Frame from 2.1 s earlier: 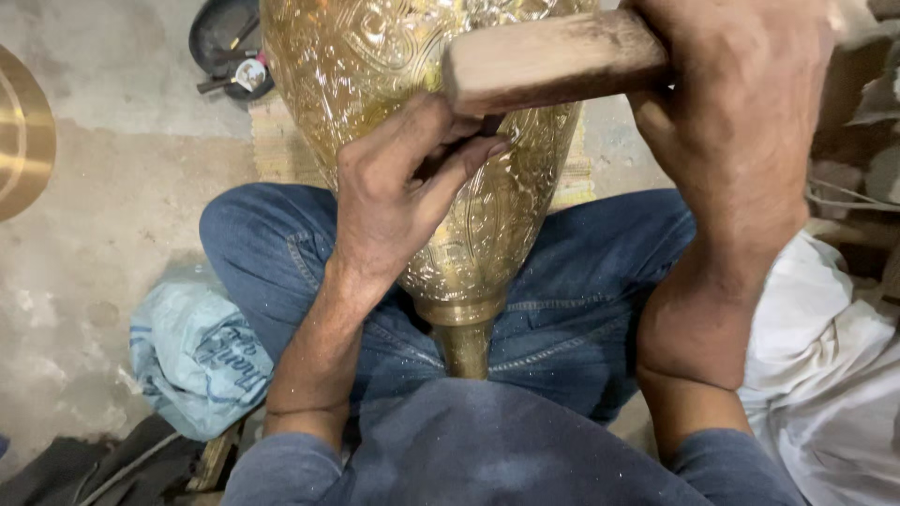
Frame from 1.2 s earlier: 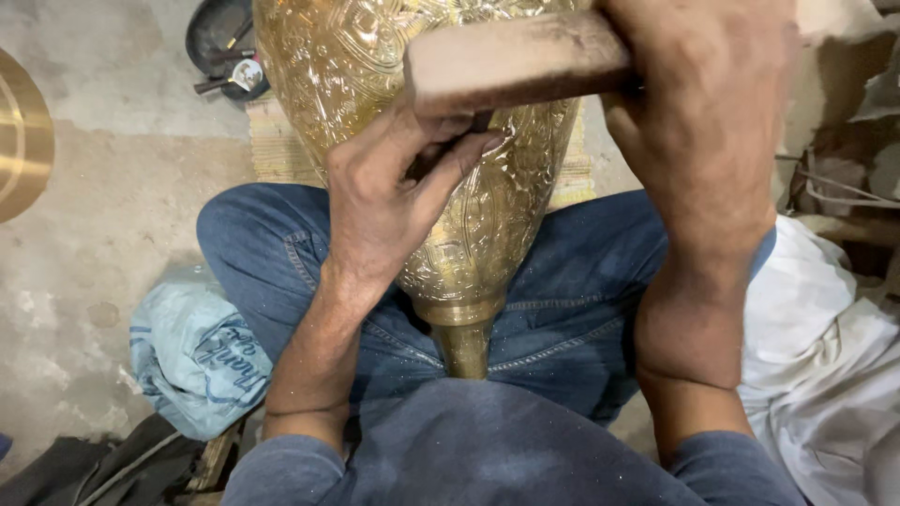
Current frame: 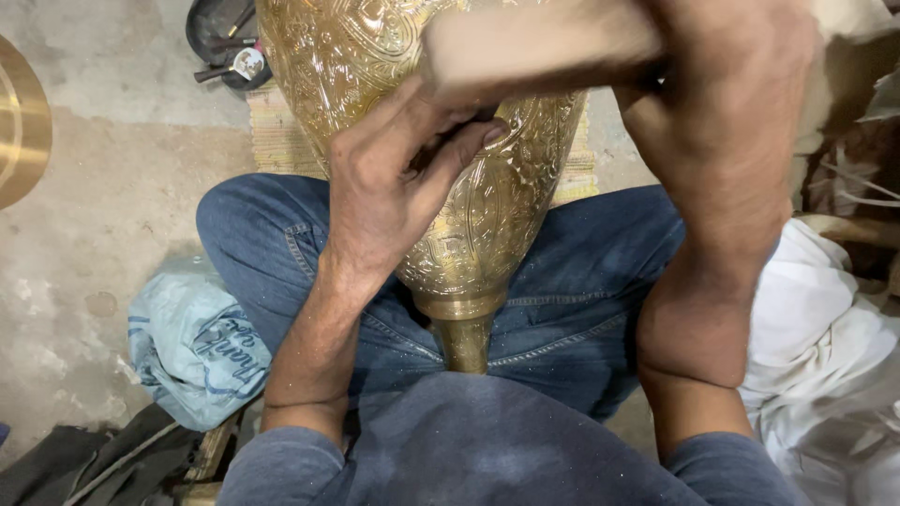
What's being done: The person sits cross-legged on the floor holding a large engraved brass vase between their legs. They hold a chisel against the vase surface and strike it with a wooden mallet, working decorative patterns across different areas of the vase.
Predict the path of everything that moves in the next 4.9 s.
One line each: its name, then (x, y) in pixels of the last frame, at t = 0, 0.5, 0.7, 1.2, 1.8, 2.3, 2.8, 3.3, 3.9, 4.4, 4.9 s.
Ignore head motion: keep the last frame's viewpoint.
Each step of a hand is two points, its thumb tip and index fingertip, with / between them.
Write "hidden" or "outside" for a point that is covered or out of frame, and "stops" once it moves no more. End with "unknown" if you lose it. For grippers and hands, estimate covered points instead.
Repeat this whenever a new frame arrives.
wooden mallet: (562, 45) (678, 69) (642, 69) (709, 108) (606, 117) (713, 154) (629, 170) (627, 168) (674, 174) (630, 195) (637, 209)
small metal chisel: (484, 112) (503, 136) (508, 141) (537, 164) (526, 173) (546, 192) (560, 213) (555, 219) (564, 231) (562, 234) (562, 242)
left hand: (489, 140)/(475, 103) (503, 165)/(490, 119) (503, 173)/(493, 131) (535, 189)/(524, 149) (525, 198)/(516, 165) (545, 218)/(537, 180) (561, 230)/(555, 200) (552, 236)/(549, 203) (559, 253)/(556, 226) (561, 248)/(560, 221) (561, 257)/(557, 226)
right hand: (629, 45)/outside (642, 90)/(670, 48) (633, 104)/(679, 33) (664, 130)/(691, 94) (643, 145)/(693, 103) (702, 160)/(702, 128) (689, 172)/(730, 150) (695, 181)/(717, 144) (682, 201)/(716, 183) (687, 192)/(712, 187) (701, 215)/(716, 192)

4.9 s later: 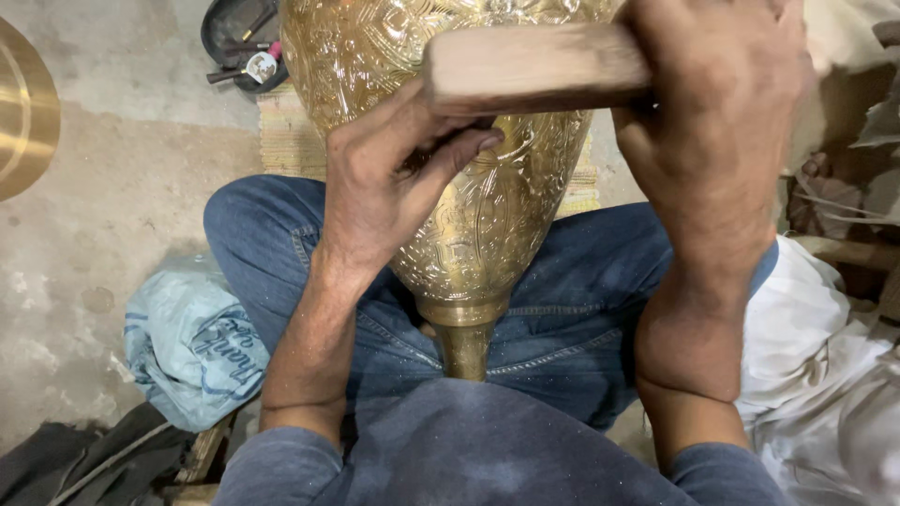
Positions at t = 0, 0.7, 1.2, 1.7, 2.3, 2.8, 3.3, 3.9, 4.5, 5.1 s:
wooden mallet: (560, 67) (570, 71) (577, 71) (554, 82) (397, 150) (382, 168) (307, 170) (79, 215) (85, 125) (60, 76)
small metal chisel: (484, 122) (477, 135) (441, 143) (400, 155) (289, 198) (227, 228) (184, 225) outside (68, 220) (24, 225)
left hand: (486, 143)/(475, 98) (473, 163)/(465, 119) (440, 171)/(429, 125) (403, 180)/(389, 139) (301, 228)/(278, 186) (238, 257)/(203, 212) (198, 251)/(167, 211) outside (77, 265)/(50, 229) (51, 263)/outside
right hand: (636, 77)/(638, 19) (620, 104)/(626, 73) (557, 99)/(599, 89) (532, 126)/(540, 105) (455, 161)/(413, 134) (349, 194)/(350, 147) (323, 211)/(298, 205) (153, 209)/(79, 202) (181, 140)/(77, 101) (93, 145)/(37, 130)

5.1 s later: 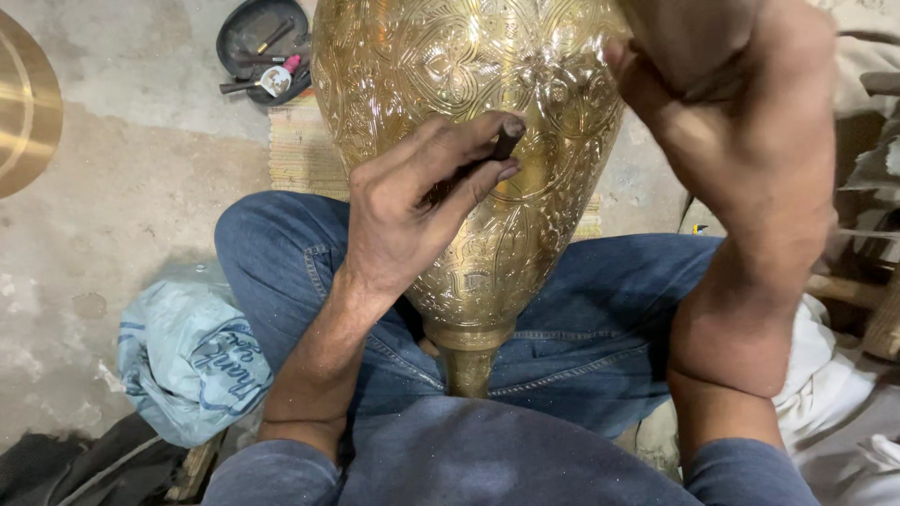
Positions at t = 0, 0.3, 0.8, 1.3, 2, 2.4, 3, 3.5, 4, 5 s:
wooden mallet: (689, 35) (575, 96) (581, 96) (582, 100) (574, 116) (581, 108) (619, 85) (657, 87) (592, 121) (601, 96)
small metal chisel: (505, 143) (503, 155) (511, 156) (520, 159) (524, 169) (531, 165) (530, 161) (531, 163) (530, 175) (516, 164)
left hand: (503, 174)/(494, 127) (501, 179)/(495, 134) (511, 180)/(504, 140) (517, 185)/(510, 149) (525, 190)/(525, 152) (524, 193)/(523, 155) (521, 191)/(521, 148) (524, 193)/(522, 155) (527, 199)/(522, 162) (516, 184)/(503, 156)
right hand: (626, 84)/(642, 69) (640, 90)/(662, 57) (669, 101)/(661, 68) (649, 93)/(669, 60) (651, 109)/(650, 87) (634, 103)/(637, 69) (647, 106)/(653, 79) (659, 135)/(660, 83) (659, 108)/(664, 93) (663, 111)/(677, 87)

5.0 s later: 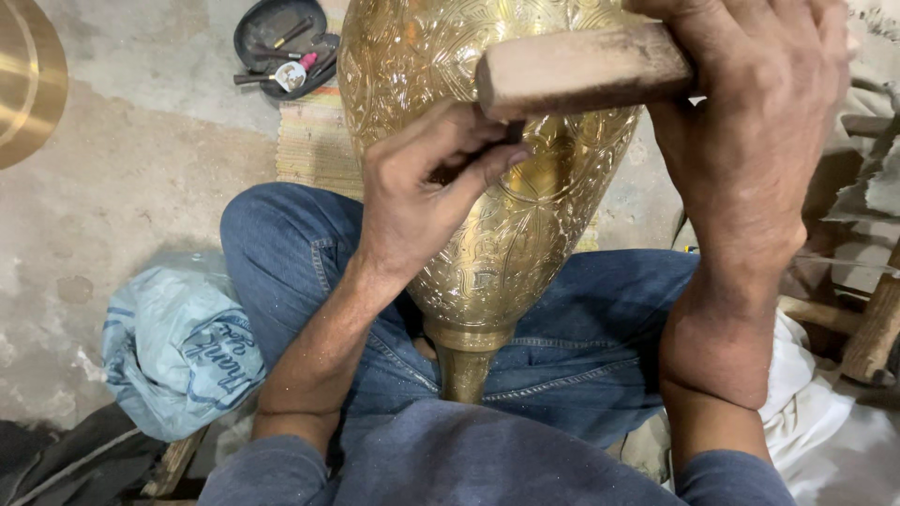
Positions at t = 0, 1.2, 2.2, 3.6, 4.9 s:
wooden mallet: (602, 67) (643, 21) (693, 23) (706, 39) (616, 68)
small metal chisel: (513, 132) (515, 109) (523, 112) (525, 117) (531, 130)
left hand: (512, 155)/(500, 123) (519, 143)/(502, 98) (526, 144)/(521, 90) (528, 150)/(517, 110) (535, 160)/(525, 112)
right hand: (662, 86)/(678, 57) (667, 56)/(696, 40) (701, 67)/outside (709, 86)/(720, 36) (701, 89)/(718, 27)

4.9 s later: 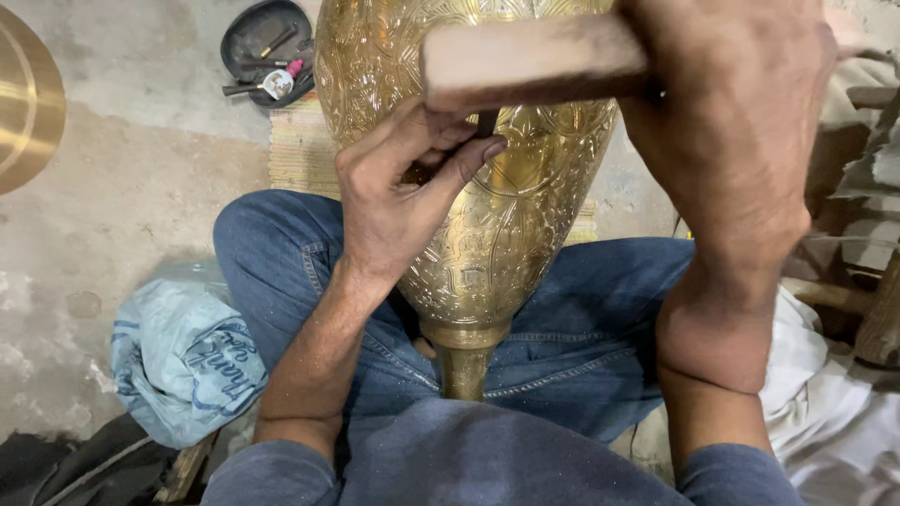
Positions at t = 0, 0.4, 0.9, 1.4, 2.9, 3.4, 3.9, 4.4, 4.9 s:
wooden mallet: (555, 60) (540, 74) (553, 80) (559, 72) (616, 56) (669, 39) (588, 95) (689, 48) (709, 53)
small metal chisel: (485, 124) (486, 125) (488, 133) (493, 129) (517, 131) (513, 129) (518, 122) (522, 115) (530, 112)
left hand: (492, 152)/(476, 108) (488, 157)/(472, 115) (493, 152)/(479, 113) (494, 157)/(481, 116) (502, 161)/(514, 114) (499, 157)/(506, 111) (503, 155)/(503, 112) (508, 150)/(513, 101) (517, 146)/(523, 93)
right hand: (639, 75)/(640, 16) (636, 77)/(621, 41) (640, 79)/(659, 45) (623, 63)/(656, 59) (638, 75)/(645, 21) (724, 46)/outside (648, 79)/(678, 58) (644, 81)/(675, 60) (666, 81)/(688, 46)

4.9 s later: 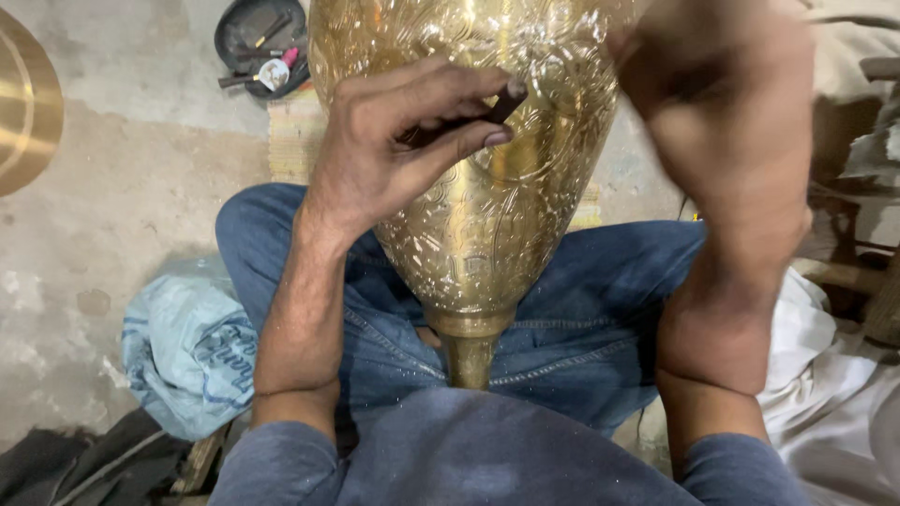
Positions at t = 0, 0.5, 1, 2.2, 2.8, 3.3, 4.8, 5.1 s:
wooden mallet: (675, 42) (663, 33) (578, 62) (584, 74) (719, 56) outside outside outside
small metal chisel: (505, 105) (513, 101) (511, 110) hidden (539, 102) (525, 67) (536, 68) (537, 64)
left hand: (494, 139)/(497, 87) (503, 136)/(504, 79) (507, 136)/(511, 76) (506, 129)/(521, 86) (516, 133)/(545, 79) (514, 104)/(518, 49) (527, 111)/(529, 55) (526, 103)/(538, 32)
right hand: (638, 70)/(654, 37) (622, 59)/(651, 19) (647, 52)/(664, 27) (671, 28)/(672, 19) (699, 5)/outside (734, 16)/outside (675, 22)/(730, 19) (689, 16)/outside

